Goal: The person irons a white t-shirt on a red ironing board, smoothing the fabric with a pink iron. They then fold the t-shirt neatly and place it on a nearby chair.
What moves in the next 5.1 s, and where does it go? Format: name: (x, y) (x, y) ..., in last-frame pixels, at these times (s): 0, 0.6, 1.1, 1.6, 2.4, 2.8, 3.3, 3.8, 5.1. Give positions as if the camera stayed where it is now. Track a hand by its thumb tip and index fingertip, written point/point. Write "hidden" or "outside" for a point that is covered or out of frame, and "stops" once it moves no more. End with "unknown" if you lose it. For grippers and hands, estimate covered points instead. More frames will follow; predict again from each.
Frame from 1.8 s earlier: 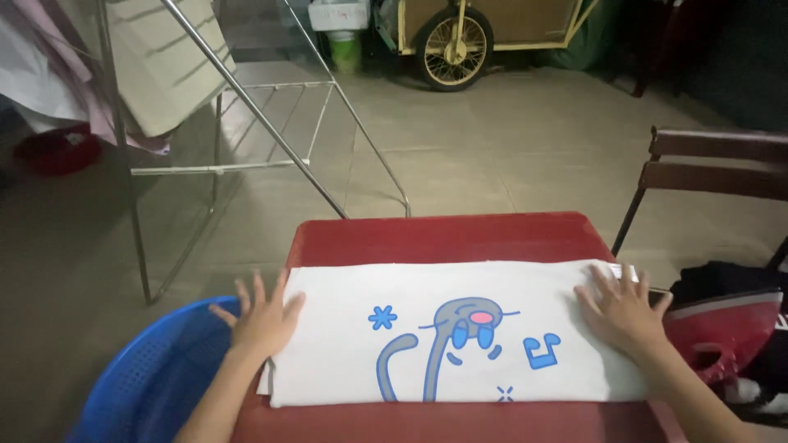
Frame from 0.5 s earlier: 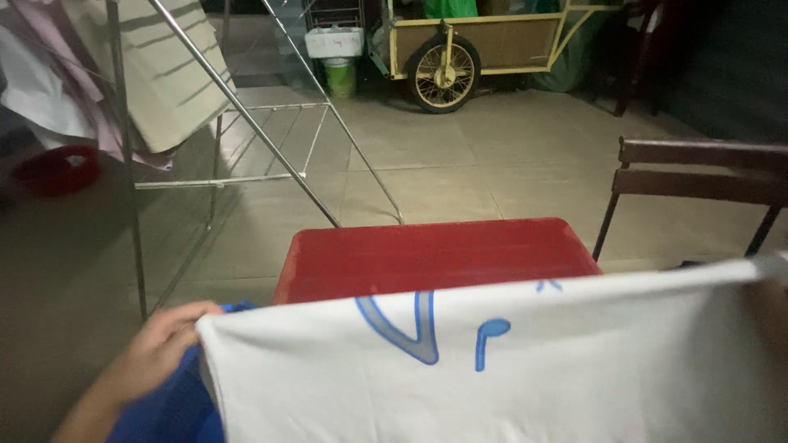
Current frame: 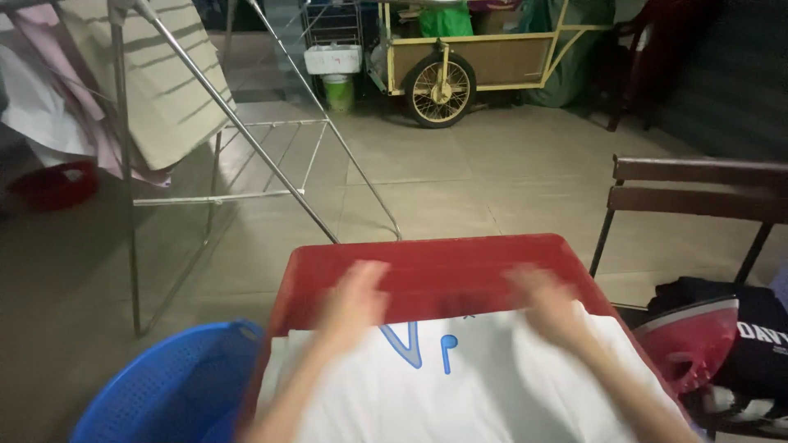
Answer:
white t-shirt with blue cartoon cat print: (462, 384) (462, 384) (462, 383) (385, 260) (423, 361) (427, 360) (443, 351) (587, 354) (485, 349)
left hand: (384, 300)/(385, 266) (304, 334)/(296, 319) (291, 324)/(288, 299) (194, 322)/(188, 285) (260, 417)/(242, 410) (269, 402)/(250, 419) (257, 337)/(264, 334) (433, 329)/(437, 274) (335, 311)/(342, 302)
right hand: (535, 306)/(513, 277) (565, 308)/(575, 290) (602, 290)/(603, 275) (586, 217)/(586, 206) (301, 406)/(303, 386) outside/(284, 404) (340, 369)/(341, 366) (671, 332)/(658, 321) unknown

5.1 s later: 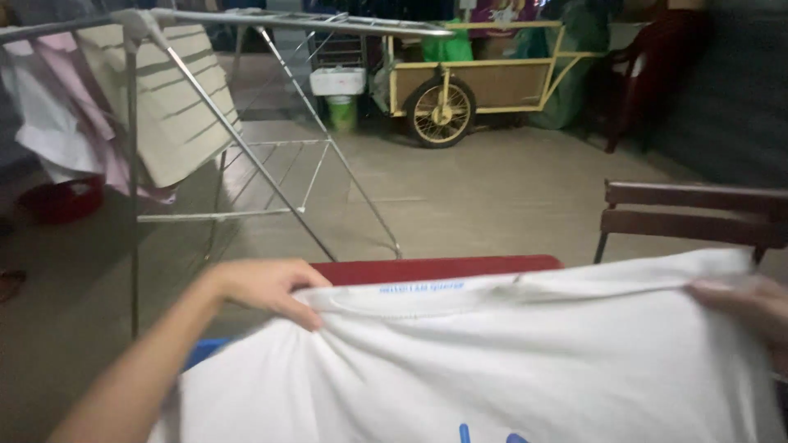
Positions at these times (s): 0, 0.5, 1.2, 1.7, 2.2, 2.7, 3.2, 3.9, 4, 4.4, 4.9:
white t-shirt with blue cartoon cat print: (474, 367) (433, 399) (437, 408) (436, 412) (430, 293) (440, 359) (440, 359) (440, 359) (440, 359) (452, 355) (476, 356)
left hand: (331, 327)/(339, 319) (397, 395)/(400, 362) (294, 364)/(286, 355) (278, 376)/(279, 364) (265, 324)/(270, 314) (354, 361)/(359, 333) (292, 331)/(269, 321) (289, 291)/(283, 304) (284, 287)/(274, 301) (308, 378)/(281, 385) (346, 326)/(328, 291)

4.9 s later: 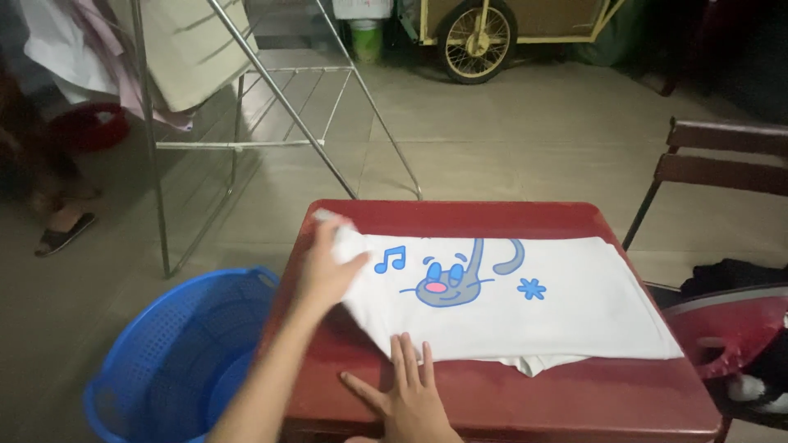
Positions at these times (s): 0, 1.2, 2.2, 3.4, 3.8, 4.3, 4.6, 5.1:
white t-shirt with blue cartoon cat print: (499, 299) (517, 306) (531, 311) (512, 306) (520, 307) stops
left hand: (366, 261)/(349, 224) (419, 244)/(414, 230) (466, 220)/(449, 236) (401, 353)/(407, 347) (408, 321)/(399, 333) (424, 234)/(415, 215) (418, 234)/(406, 239) (457, 281)/(458, 253)
right hand: (356, 429)/(340, 371) (429, 382)/(477, 343) (453, 344)/(448, 315) (482, 344)/(464, 324) (467, 340)/(463, 322) (459, 226)/(470, 230) (460, 229)/(469, 237) (468, 305)/(461, 263)

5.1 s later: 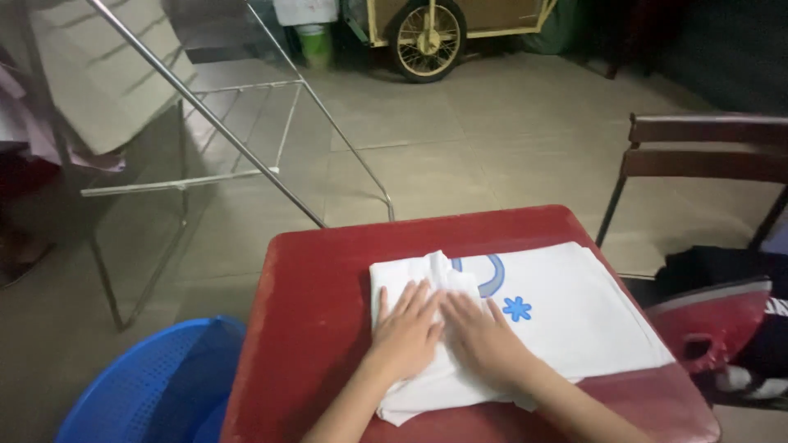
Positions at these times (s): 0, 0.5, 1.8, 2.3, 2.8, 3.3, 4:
white t-shirt with blue cartoon cat print: (505, 326) (505, 326) (472, 332) (447, 335) stops
left hand: (439, 316)/(437, 282) (483, 295)/(458, 261) (517, 296)/(515, 280) (421, 377)/(413, 353) (406, 271)/(376, 267) (386, 270)/(394, 243) (408, 284)/(362, 269)
right hand: (453, 339)/(441, 294) (544, 405)/(539, 361) outside/(497, 406) outside/(501, 423) (470, 270)/(469, 246) (468, 268)/(465, 252) (474, 290)/(475, 278)

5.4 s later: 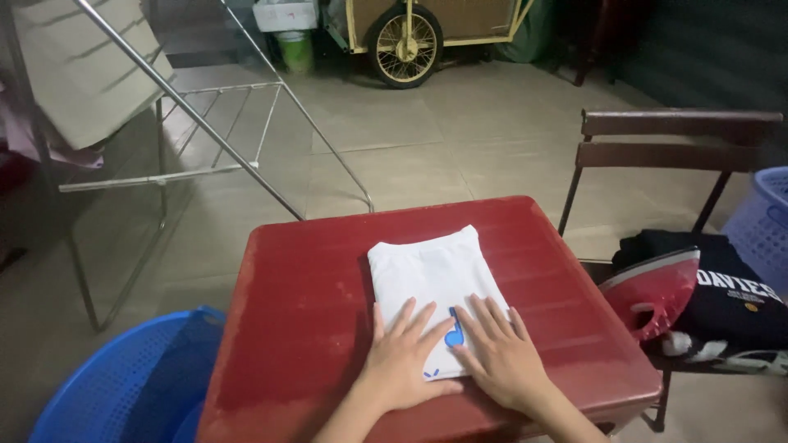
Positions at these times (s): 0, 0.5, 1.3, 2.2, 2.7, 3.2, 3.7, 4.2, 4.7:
white t-shirt with blue cartoon cat print: (437, 302) (442, 300) (586, 247) (725, 279) (730, 289) stops
left hand: (461, 382)/(453, 319) (477, 338)/(494, 320) (454, 280)/(452, 267) (471, 322)/(467, 297) (487, 322)/(481, 292) (486, 320)/(482, 295) (484, 322)/(479, 299) (464, 326)/(461, 299) (284, 346)/(255, 324)
right hand: (457, 346)/(458, 307) (562, 330)/(548, 327) (662, 220)/(658, 216) (759, 296)/(753, 285) (762, 304)/outside (700, 277)/(712, 271) (690, 292)/(703, 282) (744, 296)/(741, 287) (496, 307)/(494, 274)

